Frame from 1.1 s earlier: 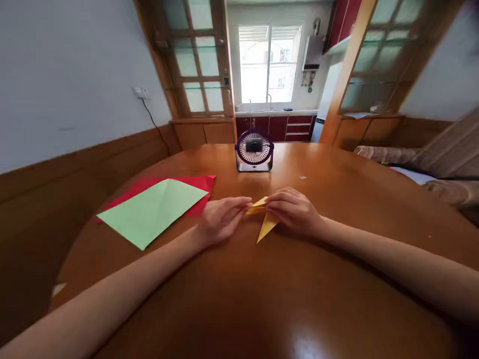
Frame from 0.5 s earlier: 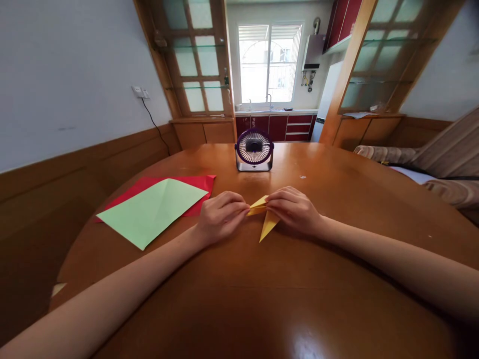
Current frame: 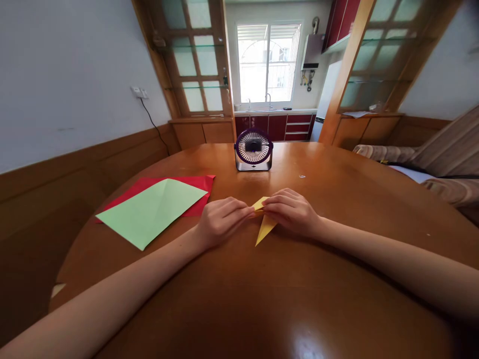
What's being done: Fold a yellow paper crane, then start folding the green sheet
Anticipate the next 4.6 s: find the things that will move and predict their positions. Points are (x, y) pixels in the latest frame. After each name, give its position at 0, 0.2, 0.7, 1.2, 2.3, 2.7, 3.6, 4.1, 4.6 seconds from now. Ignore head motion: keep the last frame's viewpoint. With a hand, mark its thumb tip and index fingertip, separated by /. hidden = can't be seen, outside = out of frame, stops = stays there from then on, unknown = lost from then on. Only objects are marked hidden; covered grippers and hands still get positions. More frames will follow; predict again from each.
folded yellow paper: (264, 217) (264, 214) (261, 213) (261, 208) (260, 211) (265, 214) (269, 219) (268, 215) (263, 214)
left hand: (249, 216)/(257, 212) (247, 214)/(253, 210) (250, 218)/(257, 212) (239, 210)/(247, 208) (252, 211)/(256, 204) (250, 210)/(253, 200) (247, 209)/(249, 201) (255, 205)/(250, 194) (252, 205)/(251, 191)
right hand: (267, 212)/(264, 212) (269, 208)/(267, 205) (269, 212)/(264, 214) (272, 207)/(269, 209) (269, 213)/(263, 204) (271, 205)/(264, 201) (268, 209)/(270, 205) (271, 201)/(273, 202) (266, 208)/(265, 202)

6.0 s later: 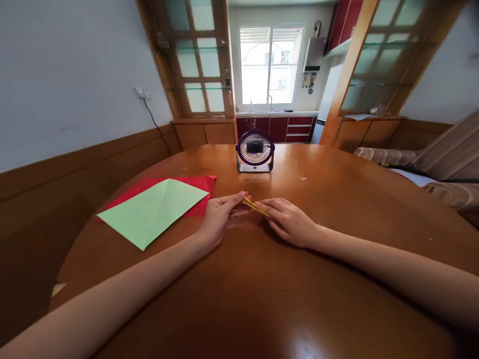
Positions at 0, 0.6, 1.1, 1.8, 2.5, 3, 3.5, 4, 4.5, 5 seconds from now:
folded yellow paper: (257, 208) (271, 215) (270, 214) (262, 213) (260, 214) (257, 214) (253, 213) (262, 214) stops
left hand: (246, 194)/(250, 196) (252, 203)/(251, 190) (246, 199)/(248, 196) (243, 210)/(248, 208) (242, 209)/(244, 209) (241, 209)/(242, 212) (241, 205)/(248, 201) (260, 237)/(255, 206) (267, 235)/(255, 206) (280, 252)/(278, 216)
right hand: (268, 220)/(250, 205) (271, 211)/(266, 207) (271, 210)/(267, 199) (269, 212)/(259, 202) (269, 222)/(255, 207) (270, 224)/(254, 209) (271, 225)/(253, 214) (274, 227)/(258, 208) (283, 223)/(267, 205) (282, 223)/(267, 204)

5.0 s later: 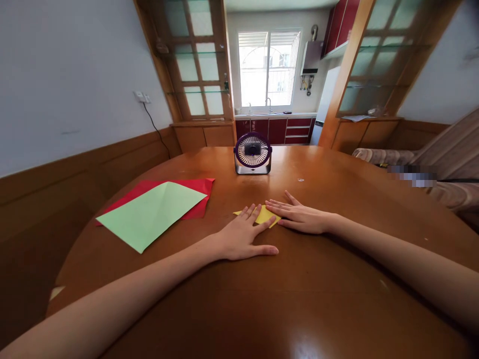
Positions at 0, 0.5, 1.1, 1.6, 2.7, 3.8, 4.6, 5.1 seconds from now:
folded yellow paper: (263, 215) (264, 214) (264, 215) (265, 217) (266, 230) (261, 225) (260, 228) (260, 229)
left hand: (277, 253)/(276, 218) (275, 254)/(278, 221) (272, 248)/(275, 221) (262, 227)/(260, 217) (265, 215)/(258, 215) (259, 211)/(256, 215) (264, 213)/(263, 212) (268, 230)/(266, 213)
right hand: (279, 225)/(264, 206) (281, 215)/(269, 197) (278, 217)/(266, 205) (282, 222)/(268, 210) (270, 203)/(272, 212) (265, 208)/(263, 201) (271, 216)/(268, 216) (271, 216)/(269, 216)

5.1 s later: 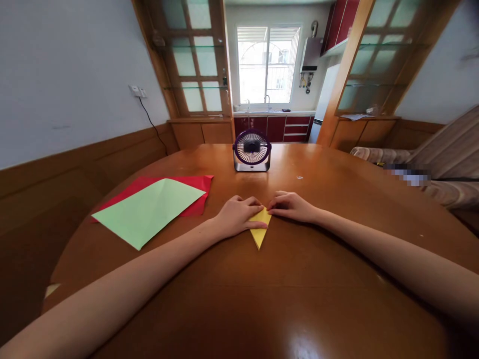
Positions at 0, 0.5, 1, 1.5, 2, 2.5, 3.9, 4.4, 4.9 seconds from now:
folded yellow paper: (259, 226) (259, 226) (259, 225) (257, 215) (256, 220) (252, 220) (260, 221) (259, 219) (250, 221)
left hand: (267, 227)/(264, 211) (266, 245)/(267, 208) (266, 254)/(262, 204) (250, 223)/(251, 217) (249, 223)/(251, 218) (235, 220)/(239, 224) (238, 222)/(231, 227) (247, 222)/(250, 218) (243, 221)/(247, 221)
right hand: (270, 213)/(268, 213) (270, 213)/(268, 213) (273, 221)/(264, 219) (270, 226)/(269, 226) (266, 230)/(251, 214) (266, 230)/(248, 218) (271, 233)/(259, 208) (267, 228)/(255, 209) (263, 233)/(248, 223)

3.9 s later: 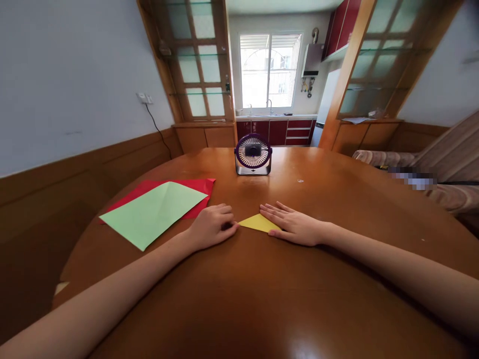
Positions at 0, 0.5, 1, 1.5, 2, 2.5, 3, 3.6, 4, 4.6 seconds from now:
folded yellow paper: (260, 223) (259, 222) (250, 223) (248, 223) (247, 223) (250, 222) (257, 224) (263, 224) (268, 224) (268, 224)
left hand: (238, 224)/(232, 229) (248, 225)/(250, 221) (243, 224)/(247, 224) (237, 222)/(243, 226) (232, 219)/(238, 225) (244, 232)/(250, 230) (242, 232)/(249, 230) (250, 241)/(259, 229) (261, 242)/(260, 233) (274, 267)/(280, 235)
right hand: (271, 236)/(259, 211) (267, 231)/(255, 212) (263, 236)/(249, 226) (263, 238)/(247, 231) (263, 236)/(248, 232) (264, 236)/(249, 230) (276, 239)/(259, 229) (284, 237)/(266, 227) (290, 233)/(272, 224) (293, 229)/(278, 224)

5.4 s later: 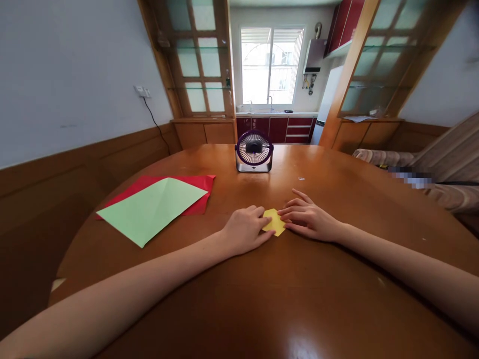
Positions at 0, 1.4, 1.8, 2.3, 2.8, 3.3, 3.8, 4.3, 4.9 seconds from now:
folded yellow paper: (274, 221) (272, 221) (273, 223) (268, 221) (265, 221) (250, 223) (248, 221) (255, 224) (262, 222)
left hand: (275, 231)/(270, 224) (280, 232)/(272, 215) (282, 247)/(279, 217) (256, 241)/(255, 217) (242, 220)/(247, 217) (240, 221)/(249, 222) (234, 218)/(243, 217) (254, 257)/(254, 217) (254, 257)/(253, 217)
right hand: (287, 226)/(279, 223) (293, 234)/(280, 233) (290, 232)/(281, 233) (291, 232)/(282, 232) (274, 224)/(269, 218) (266, 231)/(249, 225) (266, 232)/(247, 225) (265, 233)/(248, 221) (272, 237)/(261, 209)

